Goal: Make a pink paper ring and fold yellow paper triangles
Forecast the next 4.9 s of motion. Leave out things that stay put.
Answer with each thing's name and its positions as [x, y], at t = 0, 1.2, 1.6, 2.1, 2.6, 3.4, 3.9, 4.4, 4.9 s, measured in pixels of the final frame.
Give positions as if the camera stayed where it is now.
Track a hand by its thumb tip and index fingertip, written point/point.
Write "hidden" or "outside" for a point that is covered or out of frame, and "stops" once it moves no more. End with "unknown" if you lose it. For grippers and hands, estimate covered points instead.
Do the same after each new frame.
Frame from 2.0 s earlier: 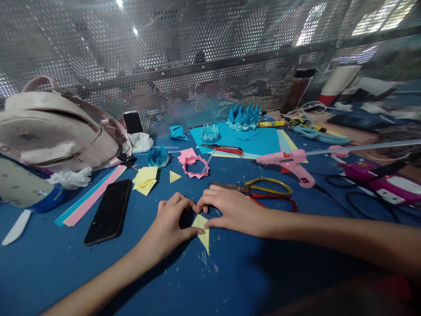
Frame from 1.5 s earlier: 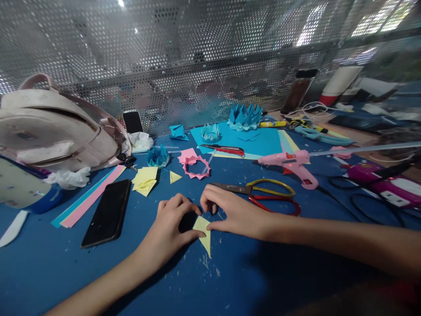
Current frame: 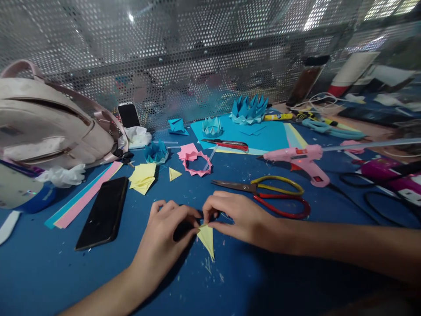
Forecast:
small folded yellow paper triangle: [207, 239] [207, 236] [208, 238] [210, 238] [208, 240] [205, 243] [205, 245] stops
left hand: [195, 224]/[200, 221] [193, 239]/[206, 235] [193, 243]/[205, 241] [203, 237]/[204, 239] [200, 237]/[200, 240] [193, 241]/[204, 239] [199, 229]/[199, 224] [201, 234]/[195, 234] [207, 236]/[198, 236]
right hand: [211, 224]/[208, 223] [218, 223]/[219, 226] [215, 233]/[214, 230] [210, 233]/[209, 221] [212, 226]/[212, 226] [217, 237]/[208, 234] [207, 236]/[207, 232] [208, 240]/[210, 230] [208, 243]/[212, 236]

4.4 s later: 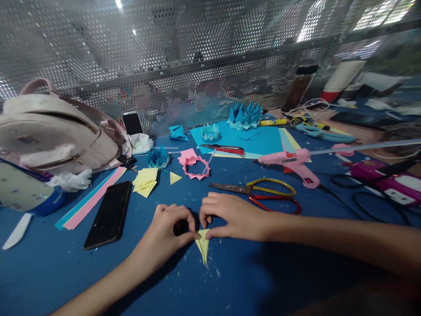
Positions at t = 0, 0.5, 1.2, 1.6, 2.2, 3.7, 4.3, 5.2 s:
small folded yellow paper triangle: [203, 243] [204, 247] [198, 228] [199, 229] [199, 233] [212, 223] [182, 178] [184, 193]
left hand: [199, 234]/[194, 233] [205, 234]/[196, 235] [204, 228]/[199, 231] [203, 227]/[202, 228] [202, 221]/[197, 229] [204, 220]/[194, 241] [175, 178]/[169, 183] [149, 174]/[148, 167]
right hand: [205, 238]/[207, 229] [205, 240]/[209, 234] [204, 234]/[206, 230] [204, 229]/[204, 226] [203, 224]/[210, 226] [203, 211]/[225, 220] [208, 210]/[214, 223] [207, 216]/[211, 229]

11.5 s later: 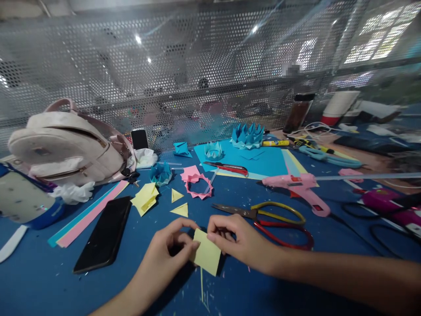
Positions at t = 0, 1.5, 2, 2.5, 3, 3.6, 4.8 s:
yellow paper square: [207, 251] [201, 245] [202, 248] [202, 240] [201, 229] [201, 236] [200, 238]
left hand: [200, 240]/[199, 231] [207, 241]/[206, 227] [213, 253]/[205, 218] [211, 251]/[199, 206] [205, 235]/[200, 231] [207, 237]/[207, 239] [209, 240]/[209, 241]
right hand: [206, 235]/[214, 245] [204, 264]/[212, 252] [206, 253]/[209, 250] [203, 241]/[207, 237] [203, 235]/[205, 228] [201, 234]/[206, 234] [201, 233]/[208, 236]

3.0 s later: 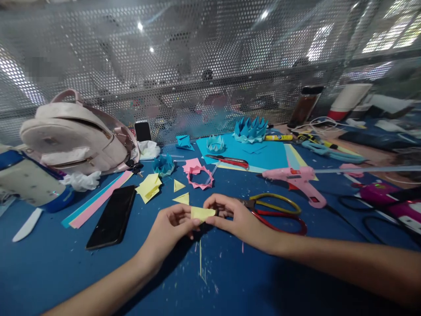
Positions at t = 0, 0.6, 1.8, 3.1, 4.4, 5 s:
yellow paper square: [202, 214] [201, 220] [201, 222] [199, 220] [207, 230] [208, 223]
left hand: [205, 219]/[200, 217] [207, 221]/[207, 224] [208, 224]/[209, 225] [203, 220]/[201, 227] [215, 223]/[205, 228] [207, 218]/[203, 226]
right hand: [204, 219]/[205, 214] [202, 218]/[206, 219] [202, 218]/[208, 221] [205, 210]/[216, 212] [200, 221]/[216, 220] [199, 218]/[215, 224]

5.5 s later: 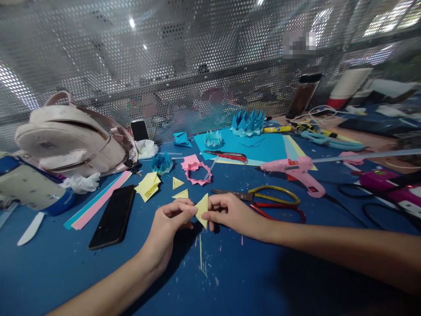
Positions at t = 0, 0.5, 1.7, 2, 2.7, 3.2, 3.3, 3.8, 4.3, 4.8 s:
yellow paper square: [202, 211] [199, 207] [212, 238] [213, 235] [199, 211] [192, 209] [192, 211] [193, 214] [176, 193] [173, 193]
scissors with red and yellow handles: [255, 198] [255, 198] [255, 198] [255, 198] [255, 198] [247, 198] [257, 198] [267, 210] [239, 232] [235, 235]
left hand: [200, 206]/[196, 215] [197, 204]/[193, 212] [201, 238]/[207, 245] [199, 232]/[207, 234] [203, 206]/[207, 213] [194, 202]/[192, 220] [193, 203]/[189, 222] [192, 206]/[187, 225] [170, 184]/[166, 206] [167, 183]/[167, 205]
right hand: [196, 218]/[207, 222] [195, 218]/[207, 225] [203, 206]/[205, 221] [203, 222]/[210, 218] [206, 206]/[218, 208] [241, 208]/[244, 207] [260, 207]/[264, 205] [272, 236]/[282, 239] [238, 257]/[250, 268] [245, 274]/[244, 270]

